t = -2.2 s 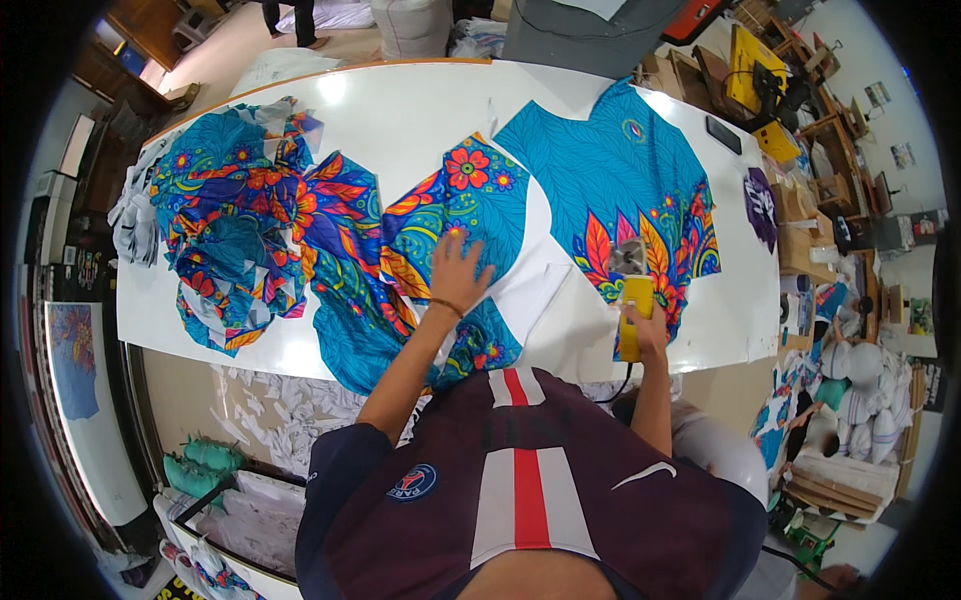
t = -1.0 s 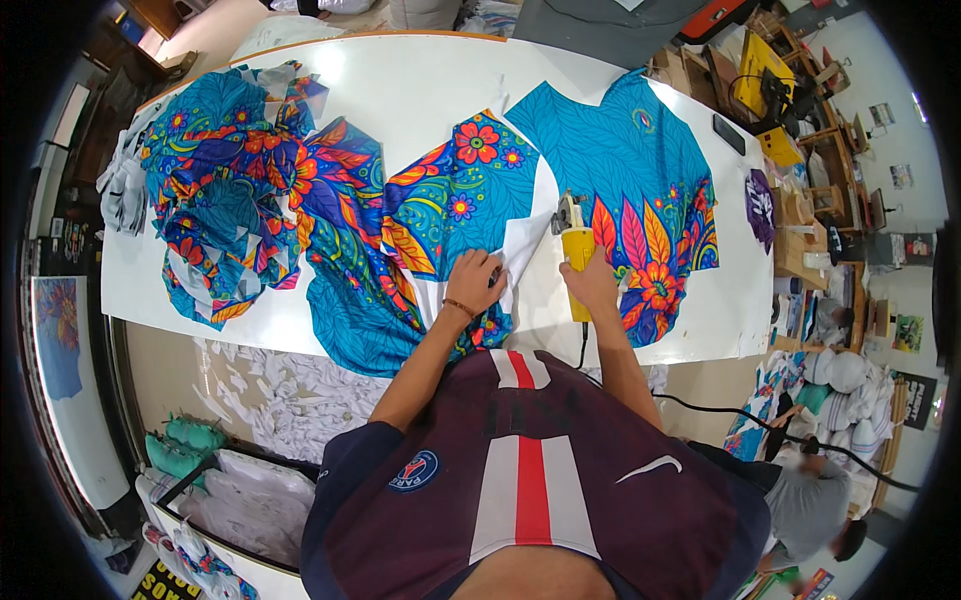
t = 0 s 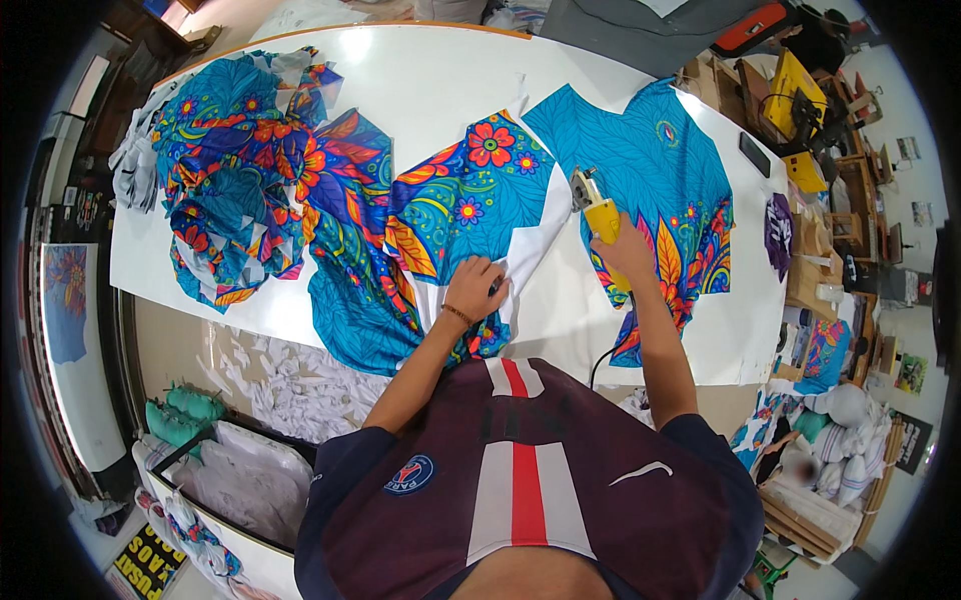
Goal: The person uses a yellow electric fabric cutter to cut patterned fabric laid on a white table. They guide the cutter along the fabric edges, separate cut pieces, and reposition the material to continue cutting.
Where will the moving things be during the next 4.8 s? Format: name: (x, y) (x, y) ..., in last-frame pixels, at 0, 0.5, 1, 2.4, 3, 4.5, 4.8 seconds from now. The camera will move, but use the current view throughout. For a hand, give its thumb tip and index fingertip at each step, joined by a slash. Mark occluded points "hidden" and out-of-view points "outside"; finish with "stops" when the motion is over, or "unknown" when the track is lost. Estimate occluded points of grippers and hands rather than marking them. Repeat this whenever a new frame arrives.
yellow electric fabric cutter: (602, 220) (593, 179) (562, 135) (678, 329) (687, 275) (707, 277) (707, 277)
teal floral shirt panel with logo: (653, 202) (653, 202) (653, 202) (612, 195) (203, 132) (245, 163) (245, 163)
teal floral fabric with white margins: (420, 240) (421, 234) (417, 232) (396, 252) (396, 252) (483, 219) (481, 224)
left hand: (508, 283)/(499, 278) (505, 286)/(498, 280) (504, 289)/(497, 284) (562, 111)/(547, 99) (142, 154)/(144, 160) (499, 312)/(497, 305) (526, 361)/(521, 339)
right hand: (593, 244)/(620, 217) (593, 204)/(610, 171) (564, 159)/(578, 125) (679, 324)/(676, 323) (687, 271)/(684, 280) (551, 309)/(557, 283) (559, 277)/(560, 260)

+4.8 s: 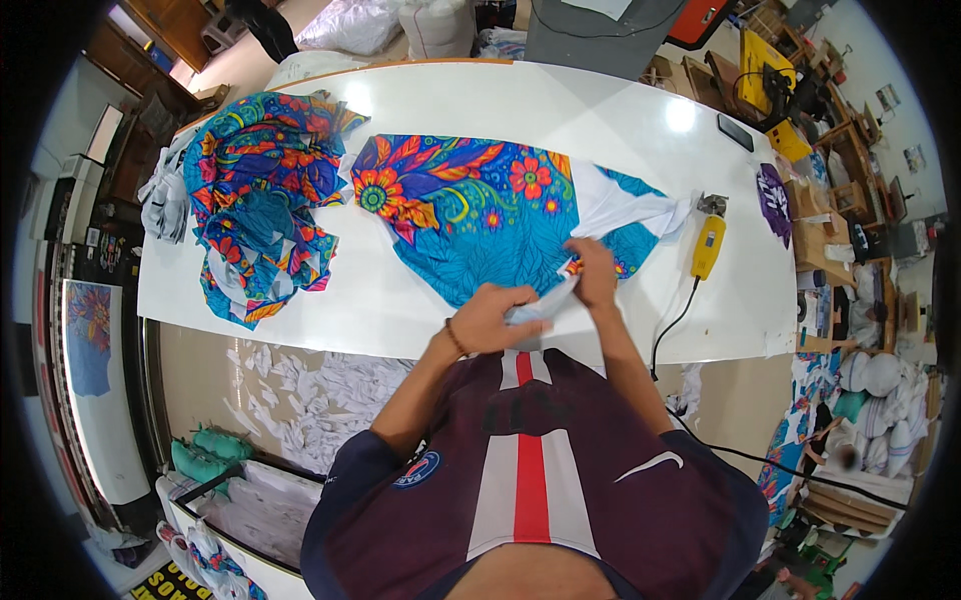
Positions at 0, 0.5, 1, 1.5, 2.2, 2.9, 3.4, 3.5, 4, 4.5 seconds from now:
teal floral fabric with white margins: (488, 217) (512, 182) (647, 174) (534, 171) (527, 198) (523, 195) (609, 193) (573, 212) (475, 200) (488, 201)
left hand: (543, 330)/(536, 310) (324, 141)/(326, 116) outside (505, 119)/(509, 111) (558, 347)/(555, 343) (237, 126)/(242, 117) (132, 223)/(113, 206) (157, 255)/(151, 235) (258, 285)/(249, 256) (394, 274)/(382, 260)
right hand: (569, 267)/(567, 250) (750, 176)/(750, 162) (798, 309)/(808, 276) (478, 382)/(445, 353) (587, 270)/(594, 247) (716, 151)/(714, 126) (830, 237)/(829, 212) (801, 266)/(798, 247) (693, 275)/(688, 269) (621, 286)/(636, 288)

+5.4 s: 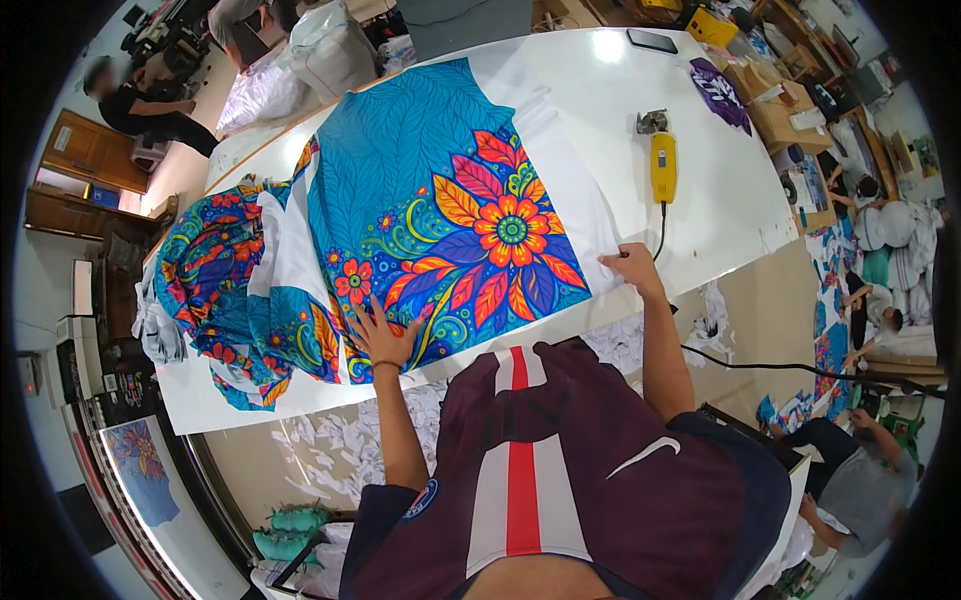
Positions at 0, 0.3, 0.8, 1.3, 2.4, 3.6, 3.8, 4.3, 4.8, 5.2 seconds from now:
yellow electric fabric cutter: (662, 160) (662, 160) (662, 160) (657, 161) (648, 243) (616, 369) (618, 362) (616, 337) (595, 278) (569, 219)
teal floral fabric with white margins: (443, 222) (440, 221) (441, 215) (434, 220) (433, 218) (435, 241) (437, 242) (433, 240) (431, 230) (430, 228)
left hand: (421, 322)/(369, 296) (400, 311)/(355, 279) (401, 265)/(362, 236) (355, 154)/(333, 148) (467, 300)/(429, 274) (503, 311)/(474, 273) stops
right hand: (601, 259)/(614, 259) (618, 238)/(620, 242) (659, 211)/(675, 211) (647, 183)/(663, 194) (637, 270)/(649, 259) (611, 398)/(636, 370) (614, 391)/(636, 366) (614, 366)/(635, 340) (601, 312)/(620, 285) (580, 251)/(597, 224)

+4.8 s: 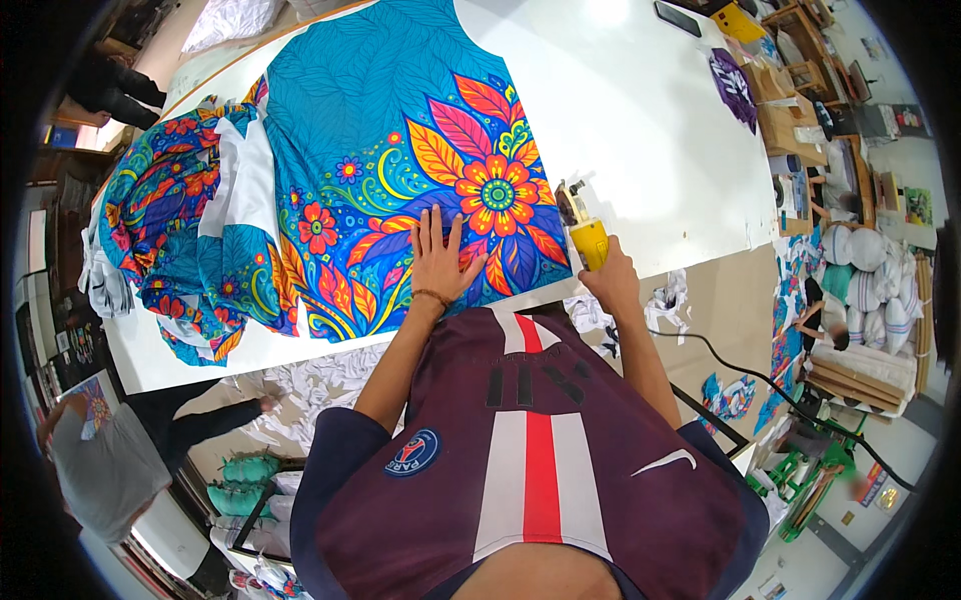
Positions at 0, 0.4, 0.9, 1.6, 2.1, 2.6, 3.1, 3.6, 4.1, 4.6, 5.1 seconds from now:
yellow electric fabric cutter: (589, 240) (571, 175) (550, 105) (541, 65) (590, 209) (600, 230) (593, 238) (590, 230) (584, 222) (563, 210) (549, 185)
teal floral fabric with white margins: (410, 165) (408, 162) (403, 160) (394, 149) (412, 191) (414, 195) (413, 196) (409, 192) (407, 192) stops
left hand: (483, 256)/(457, 215) (485, 257)/(459, 216) (487, 260)/(460, 218) (481, 203)/(442, 160) (473, 320)/(448, 287) (494, 303)/(496, 282) (410, 195)/(376, 167) (453, 235)/(415, 185) (453, 237)/(417, 189) stops
right hand: (585, 275)/(607, 249) (571, 208)/(592, 183) (552, 139)/(571, 117) (539, 95)/(558, 76) (586, 240)/(606, 220) (600, 263)/(614, 235) (590, 268)/(607, 239) (593, 257)/(606, 227) (588, 250)/(601, 220) (562, 239)/(585, 219) (543, 213)/(572, 200)

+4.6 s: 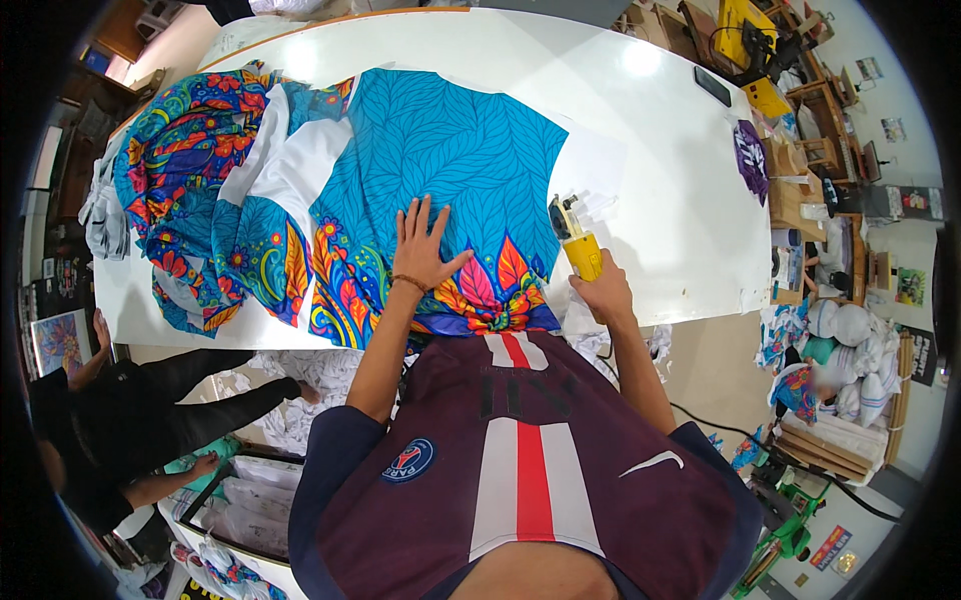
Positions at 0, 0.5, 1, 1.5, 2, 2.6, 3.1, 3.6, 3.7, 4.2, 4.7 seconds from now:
yellow electric fabric cutter: (581, 252) (575, 228) (587, 183) (603, 160) (624, 304) (602, 309) (597, 315) (595, 329) (594, 327) (590, 311) (577, 279)
teal floral fabric with white margins: (432, 206) (429, 204) (428, 202) (427, 204) (401, 219) (401, 238) stops
left hand: (469, 254)/(445, 206) (472, 257)/(449, 210) (475, 258)/(452, 211) (473, 276)/(451, 215) (416, 304)/(411, 250) (491, 314)/(486, 266) (470, 263)/(440, 221) (477, 280)/(447, 224) stops
right hand: (573, 279)/(596, 264) (560, 251)/(588, 244) (567, 202)/(595, 202) (581, 167)/(591, 170) (613, 322)/(619, 308) (599, 338)/(614, 308) (592, 338)/(612, 317) (588, 349)/(609, 332) (587, 347)/(608, 331) (583, 333)/(607, 319) (573, 301)/(595, 285)

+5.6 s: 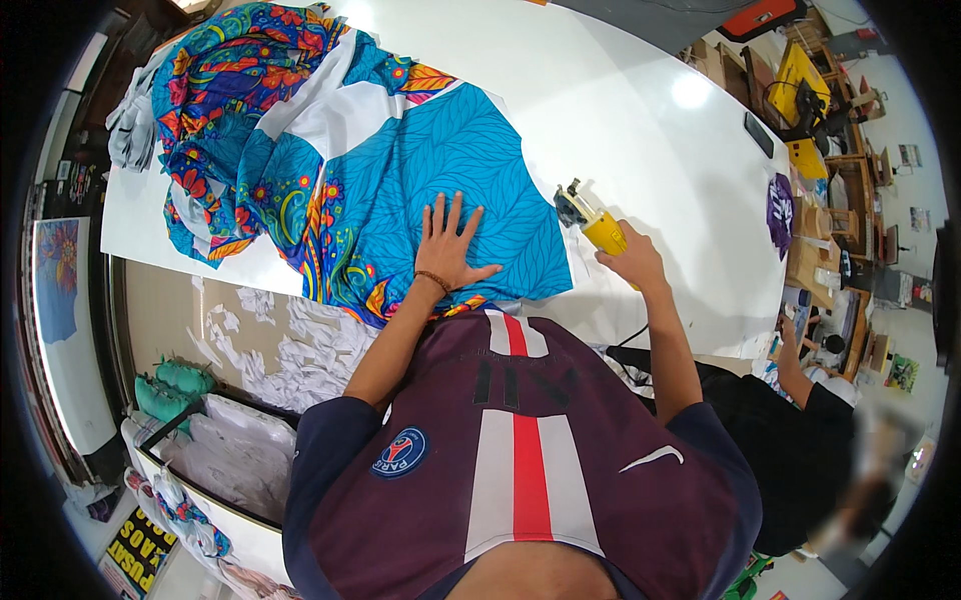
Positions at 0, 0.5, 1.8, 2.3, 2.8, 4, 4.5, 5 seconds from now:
yellow electric fabric cutter: (601, 229) (598, 221) (555, 172) (572, 190) (595, 231) (600, 255) (668, 237) (705, 244)
teal floral fabric with white margins: (425, 210) hidden (409, 215) (408, 225) (404, 227) (398, 241) (413, 231) (411, 232)
right hand: (599, 256)/(614, 234) (601, 248)/(613, 221) (546, 195)/(573, 182) (562, 209)/(587, 195) (587, 249)/(605, 238) (591, 270)/(605, 262) (665, 235)/(661, 242) (702, 240)/(703, 255)

